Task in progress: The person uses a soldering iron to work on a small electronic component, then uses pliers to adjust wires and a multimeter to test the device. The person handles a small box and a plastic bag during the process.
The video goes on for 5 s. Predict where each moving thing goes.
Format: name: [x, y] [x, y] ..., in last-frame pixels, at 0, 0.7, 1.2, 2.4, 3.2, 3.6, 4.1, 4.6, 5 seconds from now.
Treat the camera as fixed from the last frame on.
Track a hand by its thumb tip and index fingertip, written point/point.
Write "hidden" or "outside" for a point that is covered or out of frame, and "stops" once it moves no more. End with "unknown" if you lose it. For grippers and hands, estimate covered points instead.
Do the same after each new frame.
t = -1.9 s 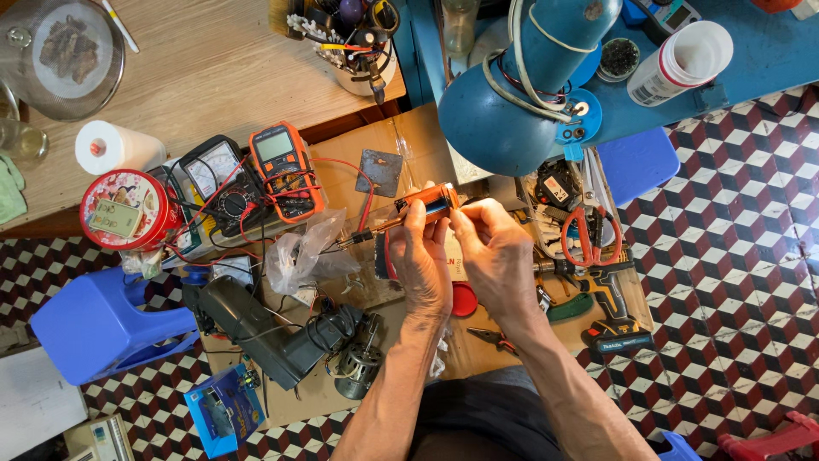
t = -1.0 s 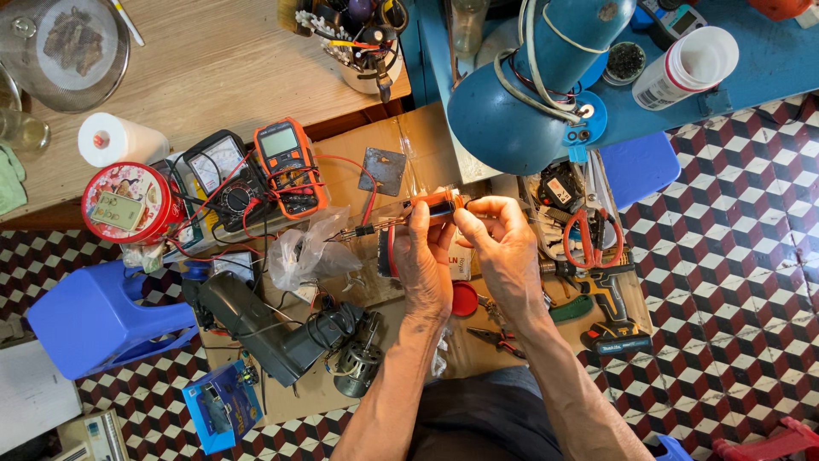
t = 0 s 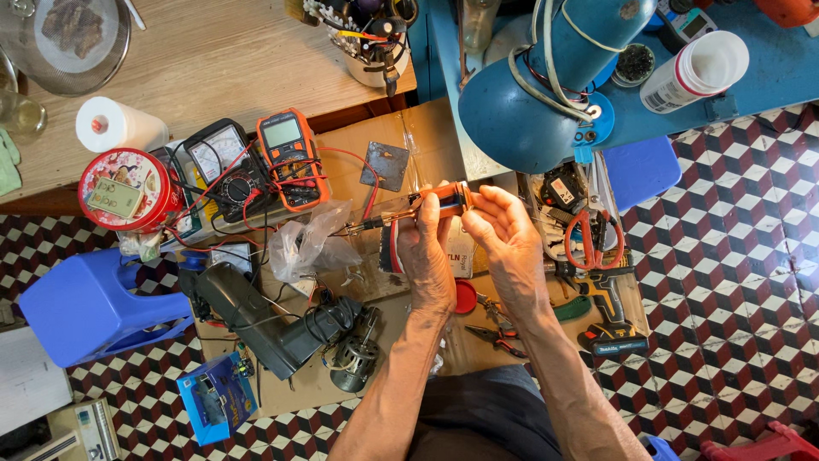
copper coil transformer assembly with long prongs: [442, 201] [441, 197] [458, 209] [448, 215] [446, 214] [447, 231] [436, 248] [445, 254] [452, 277]
left hand: [428, 200]/[440, 189] [433, 204]/[439, 195] [385, 279]/[401, 269] [446, 229]/[447, 191] [440, 229]/[448, 210] [452, 252]/[459, 233] [444, 274]/[445, 239] [453, 280]/[449, 241] [450, 297]/[448, 255]
right hand: [471, 216]/[480, 190] [459, 209]/[454, 188] [477, 203]/[462, 183] [502, 200]/[487, 181] [459, 234]/[455, 216] [463, 256]/[464, 227] [483, 254]/[473, 244] [474, 248]/[470, 259] [480, 253]/[476, 275]

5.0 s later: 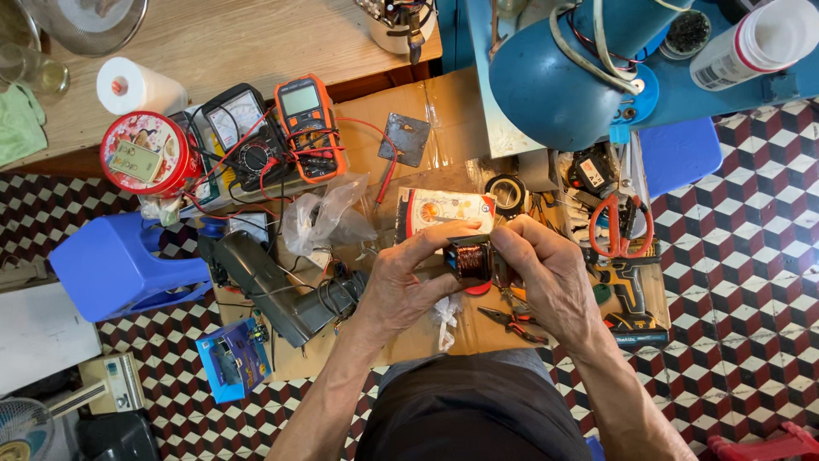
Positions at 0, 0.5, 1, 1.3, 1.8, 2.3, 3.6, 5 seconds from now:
copper coil transformer assembly with long prongs: [470, 257] [486, 271] [455, 280] [462, 282] [481, 285] [521, 196] [484, 172] [481, 182]
left hand: [467, 279]/[467, 235] [478, 291]/[477, 241] [463, 308]/[463, 256] [468, 305]/[469, 256] [467, 299]/[480, 252] [515, 211]/[519, 165] [487, 195]/[472, 155] [489, 203]/[482, 170]
right hand: [501, 235]/[495, 258] [517, 238]/[514, 265] [485, 244]/[482, 261] [493, 246]/[496, 264] [519, 246]/[511, 265] [564, 159]/[550, 192] [496, 194]/[514, 157] [502, 219]/[512, 172]

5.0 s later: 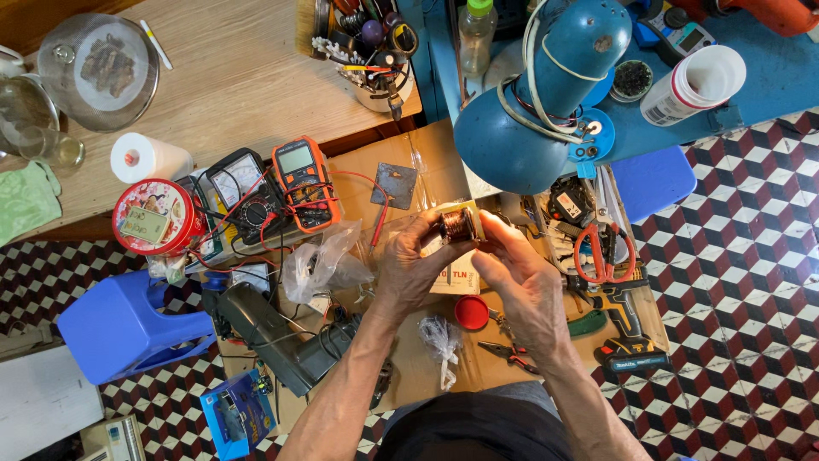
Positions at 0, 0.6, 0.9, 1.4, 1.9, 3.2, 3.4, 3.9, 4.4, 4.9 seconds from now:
copper coil transformer assembly with long prongs: [459, 225] [435, 219] [439, 237] [443, 245] [447, 247] [445, 256] [443, 258] [441, 251] [429, 266] [440, 294]
left hand: [469, 243]/[461, 214] [446, 239]/[436, 204] [442, 255]/[432, 220] [439, 259]/[429, 229] [444, 264]/[435, 230] [442, 271]/[436, 233] [440, 276]/[438, 238] [447, 269]/[438, 232] [411, 263]/[442, 252] [417, 292]/[453, 287]
right hand: [481, 258]/[486, 215] [477, 228]/[462, 223] [479, 236]/[466, 241] [472, 244]/[466, 251] [477, 238]/[463, 236] [465, 264]/[460, 254] [467, 267]/[462, 259] [469, 251]/[459, 250] [469, 251]/[474, 235] [461, 288]/[460, 268]

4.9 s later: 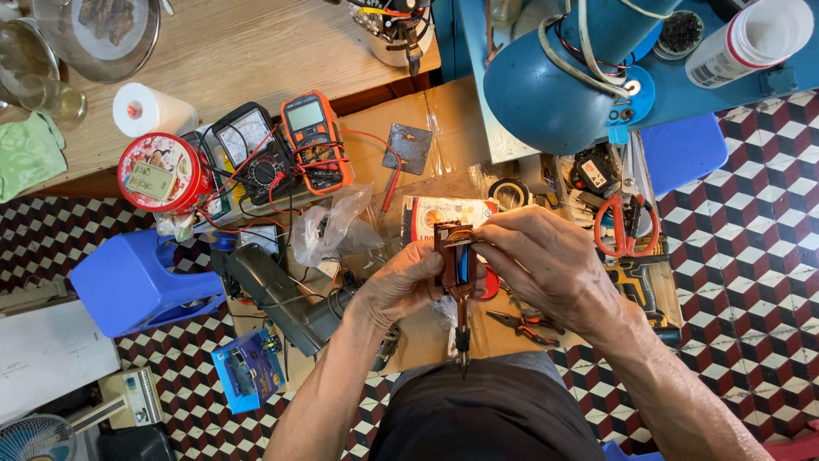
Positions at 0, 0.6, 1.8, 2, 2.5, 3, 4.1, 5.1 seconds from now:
copper coil transformer assembly with long prongs: [458, 260] [466, 263] [450, 233] [448, 228] [446, 224] [452, 222] [457, 221] [462, 220]
left hand: [433, 257]/[470, 254] [444, 257]/[480, 260] [429, 234]/[469, 220] [430, 229]/[472, 216] [422, 219]/[475, 211] [431, 219]/[482, 208] [431, 221]/[487, 221] [437, 215]/[485, 211]
right hand: [481, 254]/[482, 232] [489, 257]/[493, 240] [469, 274]/[468, 261] [467, 276]/[463, 247] [522, 237]/[519, 223] [519, 235]/[515, 226] [517, 226]/[510, 220] [519, 228]/[509, 224]

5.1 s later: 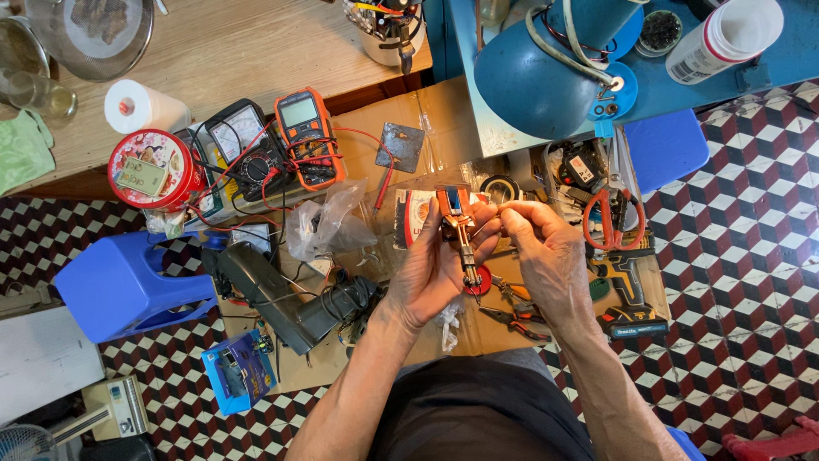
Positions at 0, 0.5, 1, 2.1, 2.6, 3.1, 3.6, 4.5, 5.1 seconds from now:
copper coil transformer assembly with long prongs: [454, 207] [449, 218] [454, 230] [488, 222] [487, 233] [482, 229] [480, 231] [456, 244] [424, 260]
left hand: [430, 203]/[477, 199] [431, 216]/[459, 210] [434, 228]/[460, 220] [466, 230]/[467, 229] [472, 234]/[464, 228] [464, 226]/[462, 229] [461, 228]/[452, 216] [437, 239]/[440, 216] [401, 271]/[424, 255]
right hand: [511, 213]/[501, 211] [506, 214]/[498, 213] [471, 235]/[466, 224] [519, 224]/[493, 223] [512, 232]/[483, 224] [501, 239]/[483, 220] [498, 243]/[482, 222] [469, 261]/[462, 231] [450, 256]/[432, 246]

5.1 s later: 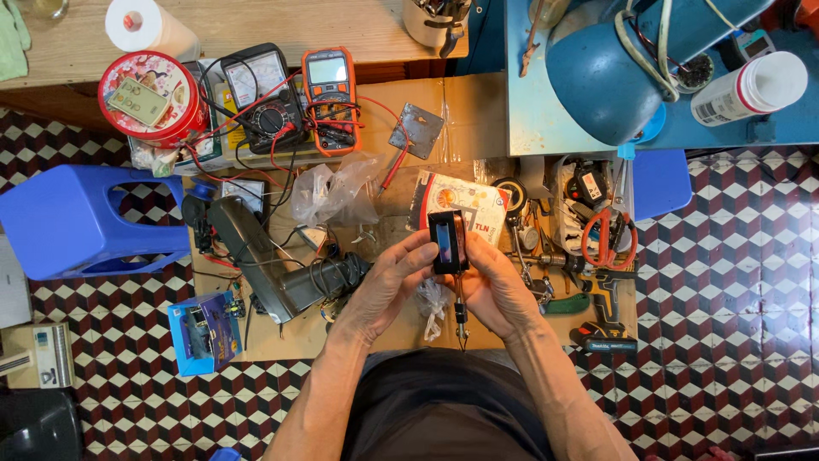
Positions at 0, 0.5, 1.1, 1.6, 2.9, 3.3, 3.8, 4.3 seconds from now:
copper coil transformer assembly with long prongs: [448, 242] [402, 229] [426, 221] [464, 221] [490, 229] [491, 230] [494, 229] [486, 232]
small flat black strip: hidden hidden [468, 210] [517, 196] [510, 205] [505, 203] [505, 203] [499, 206]
left hand: [430, 248]/[447, 237] [404, 235]/[410, 228] [428, 223]/[432, 218] [465, 221]/[468, 227] [489, 228]/[497, 228] [493, 230]/[498, 230] [493, 231]/[496, 232] [485, 235]/[489, 234]
right hand: [473, 243]/[454, 231] [465, 233]/[455, 237] [468, 220]/[481, 214] [526, 205]/[514, 188] [533, 221]/[532, 210] [520, 218]/[522, 209] stops

